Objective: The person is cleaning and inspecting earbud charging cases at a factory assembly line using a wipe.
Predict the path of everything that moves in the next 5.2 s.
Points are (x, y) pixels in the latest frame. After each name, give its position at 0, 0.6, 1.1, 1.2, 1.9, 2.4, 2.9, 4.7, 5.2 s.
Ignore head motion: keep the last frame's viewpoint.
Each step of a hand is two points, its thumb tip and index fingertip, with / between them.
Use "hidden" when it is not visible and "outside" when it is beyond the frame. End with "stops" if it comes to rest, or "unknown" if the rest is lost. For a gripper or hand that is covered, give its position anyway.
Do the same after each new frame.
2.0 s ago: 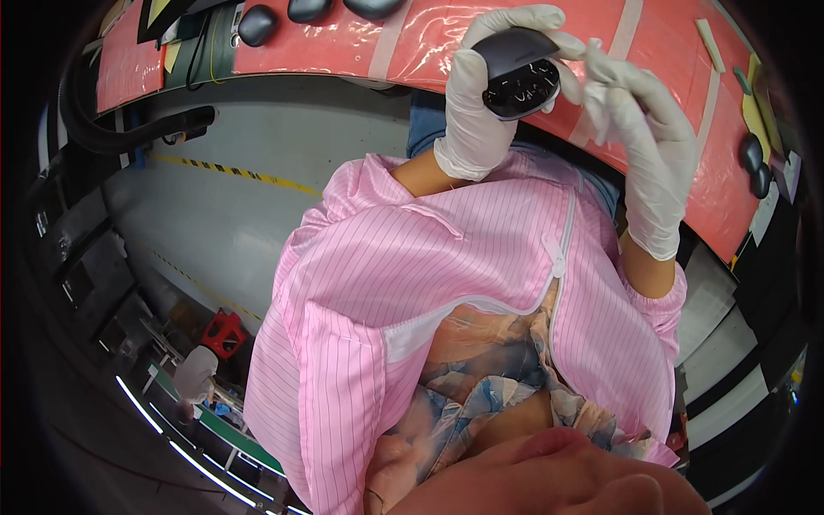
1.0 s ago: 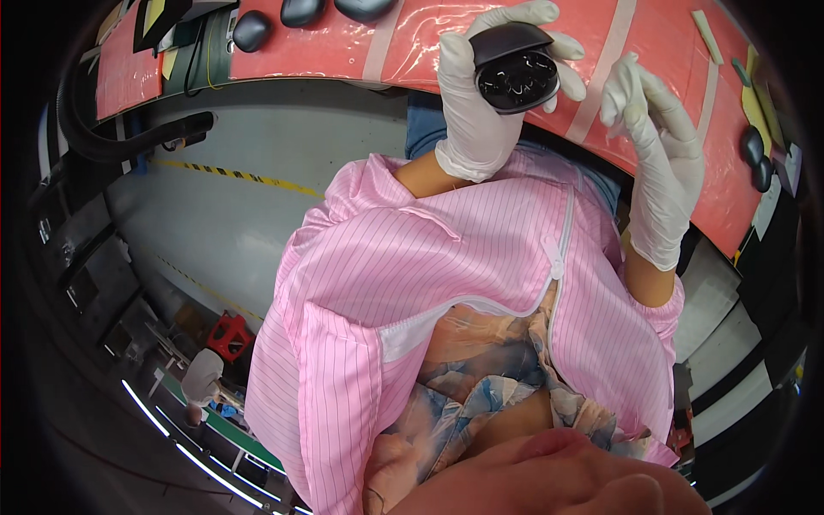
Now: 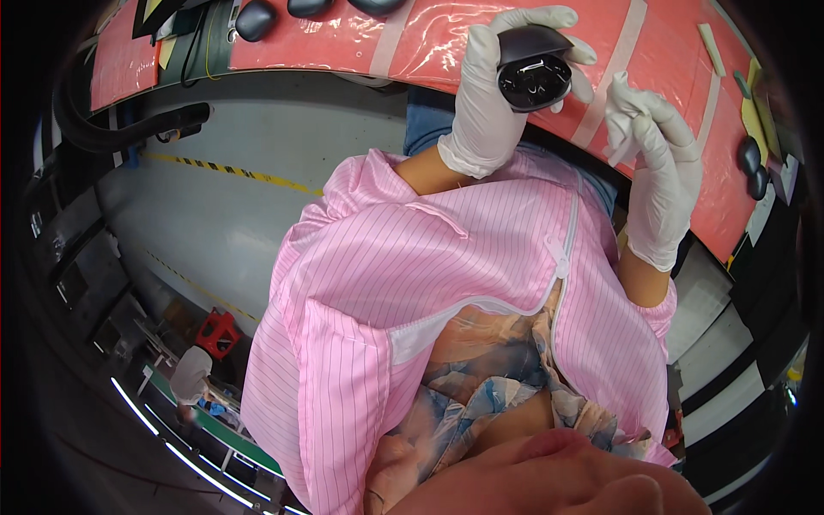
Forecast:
dark gray earbud charging case: (533, 70) (519, 52) (533, 65) (530, 65) (534, 56) (557, 93) (571, 93) (576, 102) (554, 86)
white cleaning wipe: (622, 113) (580, 109) (599, 104) (577, 93) (550, 90) (666, 122) (654, 123) (662, 92) (638, 84)
left hand: (463, 25)/(560, 27) (482, 15)/outside (479, 13)/(532, 7) (483, 12)/(536, 6) (521, 65)/(566, 30) (493, 27)/(604, 60) (518, 26)/(607, 69) (556, 57)/(606, 82) (520, 31)/(590, 67)
right hand: (627, 122)/(608, 96) (580, 124)/(574, 99) (598, 116)/(596, 94) (578, 114)/(572, 91) (556, 117)/(536, 85) (673, 130)/(667, 97) (644, 135)/(648, 110) (581, 127)/(606, 47) (639, 107)/(642, 69)

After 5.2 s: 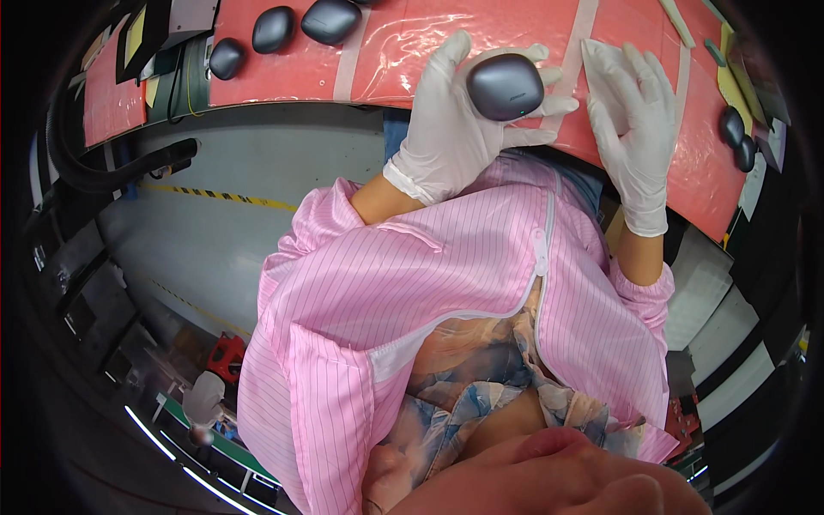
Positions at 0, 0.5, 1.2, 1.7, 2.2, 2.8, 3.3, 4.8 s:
dark gray earbud charging case: (505, 88) (517, 98) (526, 85) (566, 118) (730, 188) (731, 179) stops
white cleaning wipe: (600, 71) (556, 80) (602, 77) (614, 73) (613, 80) stops
left hand: (469, 37)/(547, 62) (469, 43)/(539, 69) (551, 132)/(524, 12) (567, 152)/(556, 8) (546, 110)/(586, 58) unknown
right hand: (604, 94)/(603, 55) (566, 93)/(546, 59) (587, 106)/(572, 70) (598, 118)/(609, 70) (728, 188)/(729, 189) (730, 198)/(741, 193) (730, 219)/(736, 211) (643, 78)/(641, 63)

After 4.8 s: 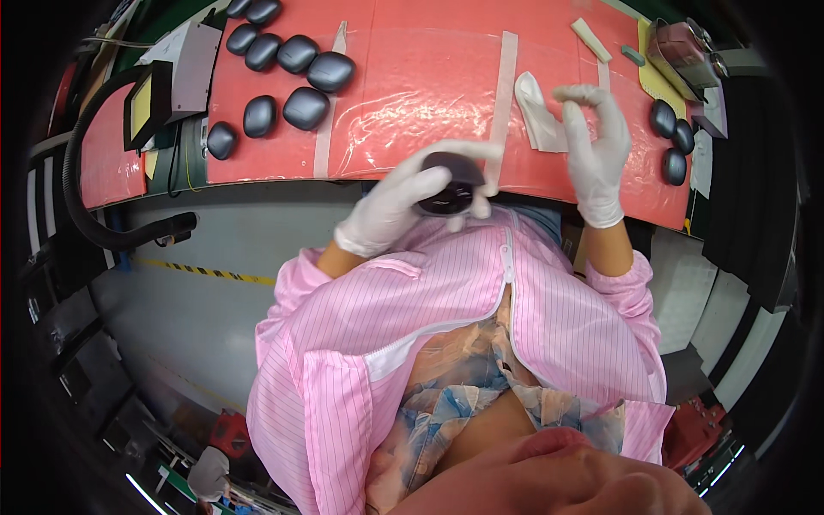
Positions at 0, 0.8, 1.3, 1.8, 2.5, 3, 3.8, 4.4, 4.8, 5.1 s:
white cleaning wipe: (538, 116) (715, 46) (637, 62) (463, 137) (506, 127) (478, 149) (485, 144) (506, 146) (504, 135) (445, 170)
dark gray earbud charging case: (449, 184) (236, 205) (308, 183) (446, 120) (452, 137) (455, 154) (449, 151) (451, 148) (449, 147) (441, 143)
left hand: (449, 164)/(495, 155) (213, 205)/(233, 190) (247, 166)/(332, 132) (394, 72)/(478, 86) (426, 84)/(492, 113) (423, 117)/(480, 107) (413, 149)/(465, 105) (399, 133)/(479, 110) (403, 137)/(470, 104) (402, 133)/(452, 94)
right hand: (565, 107)/(562, 95) (718, 53)/(714, 40) (711, 45)/(709, 36) (496, 151)/(466, 138) (528, 140)/(507, 127) (506, 157)/(487, 147) (492, 164)/(484, 145) (510, 160)/(498, 140) (505, 156)/(498, 134) (472, 172)/(455, 159)

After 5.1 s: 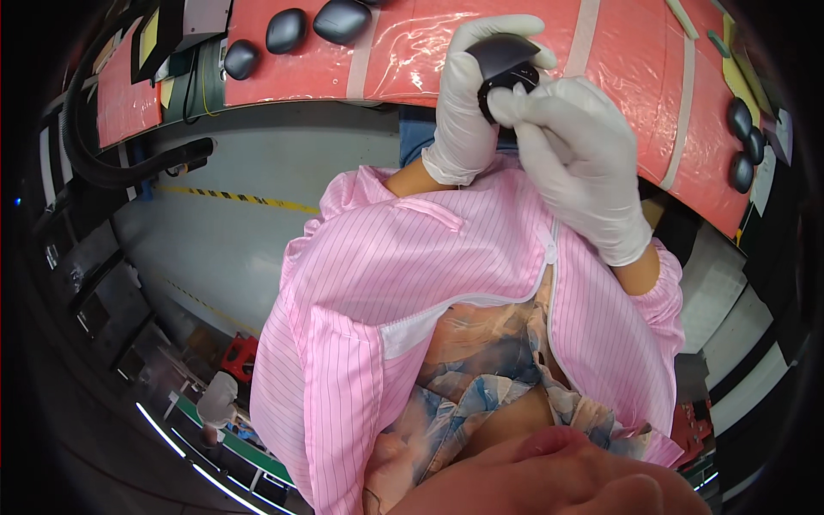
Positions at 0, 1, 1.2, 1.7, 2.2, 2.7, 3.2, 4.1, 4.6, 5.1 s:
white cleaning wipe: (507, 106) (556, 72) (537, 107) (571, 80) (546, 81) (626, 102) (608, 115) (590, 94) (607, 81) (659, 78)
dark gray earbud charging case: (506, 73) (516, 62) (517, 44) (525, 56) (526, 70) (530, 81) (537, 87) (536, 90) (559, 89) (568, 101)
left hand: (459, 51)/(522, 22) (462, 11)/(519, 7) (490, 27)/outside (482, 22)/(509, 5) (469, 12)/(557, 27) (474, 16)/(580, 62) (498, 23)/(575, 61) (501, 27)/(562, 70) (526, 27)/(581, 76) (562, 76)/(609, 96)
right hand: (538, 114)/(521, 95) (573, 97)/(556, 68) (553, 106)/(520, 85) (580, 103)/(568, 76) (562, 103)/(543, 76) (625, 109)/(618, 84) (621, 131)/(599, 114) (595, 118)/(575, 96) (616, 106)/(606, 85) (615, 142)/(630, 76)

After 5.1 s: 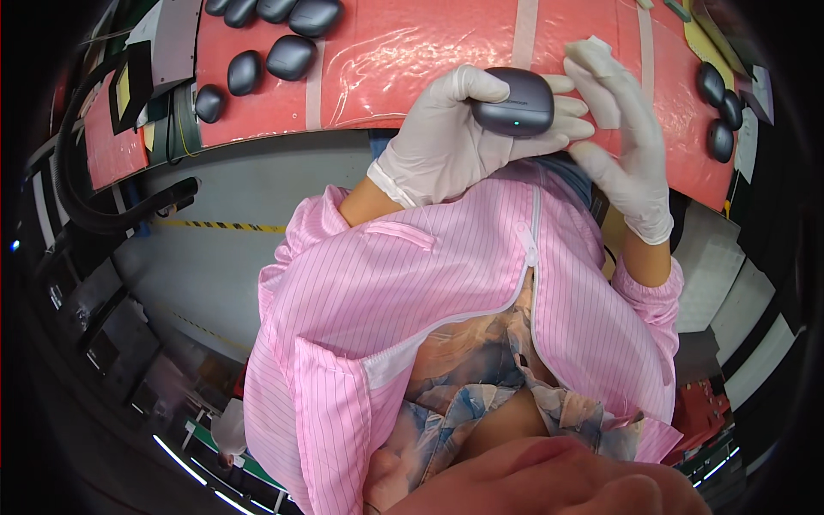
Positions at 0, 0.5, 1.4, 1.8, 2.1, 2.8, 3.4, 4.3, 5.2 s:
white cleaning wipe: (591, 59) (621, 77) (621, 77) (621, 77) (621, 77) (621, 77) (583, 78) (392, 115) (471, 91)
dark gray earbud charging case: (514, 102) (516, 102) (683, 118) (695, 127) (703, 134) stops
dark gray earbud charging case: (315, 15) (315, 15) (317, 12) (404, 9) (564, 68) (570, 137) (224, 163) (375, 116) (413, 107)
left hand: (500, 78)/(560, 88) (496, 68)/(561, 92) (335, 18)/(287, 1) (422, 38)/outside (570, 137)/outside (546, 137)/(544, 74) (205, 172)/(213, 158) (308, 71)/(408, 66) (340, 111)/(440, 43)
right hand: (569, 135)/(575, 64) (538, 138)/(548, 54) (688, 116)/(697, 92) (683, 125)/(691, 95) (592, 68)/(566, 32) (620, 96)/(585, 69) (608, 90)/(585, 64) (463, 104)/(406, 94) (488, 107)/(469, 87)

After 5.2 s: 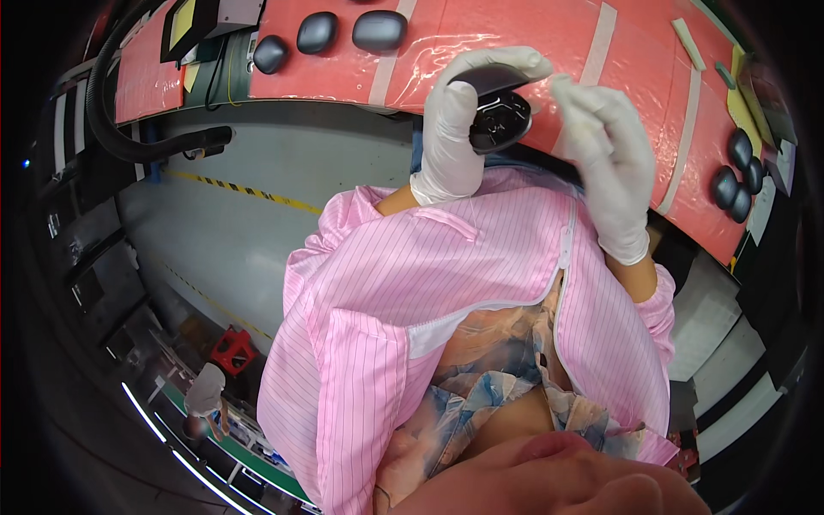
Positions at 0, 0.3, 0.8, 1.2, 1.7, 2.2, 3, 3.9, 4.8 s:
white cleaning wipe: (570, 106) (555, 107) (537, 132) (531, 123) (525, 114) (551, 97) (551, 132) (627, 108) (634, 104)
dark gray earbud charging case: (496, 106) (495, 103) (495, 102) (499, 81) (496, 86) (515, 88) (538, 111) (549, 113) (546, 152)
left hand: (438, 89)/(521, 55) (441, 90)/(524, 54) (433, 95)/(530, 60) (456, 150)/(491, 55) (432, 52)/(512, 47) (456, 48)/(529, 47) (513, 54)/(560, 77) (512, 55)/(584, 103) (523, 87)/(610, 148)
right hand: (556, 122)/(544, 101) (563, 130)/(552, 103) (554, 146)/(529, 127) (500, 144)/(501, 129) (544, 132)/(520, 111) (542, 126)/(521, 100) (576, 147)/(555, 123) (633, 118)/(627, 84) (621, 199)/(633, 111)

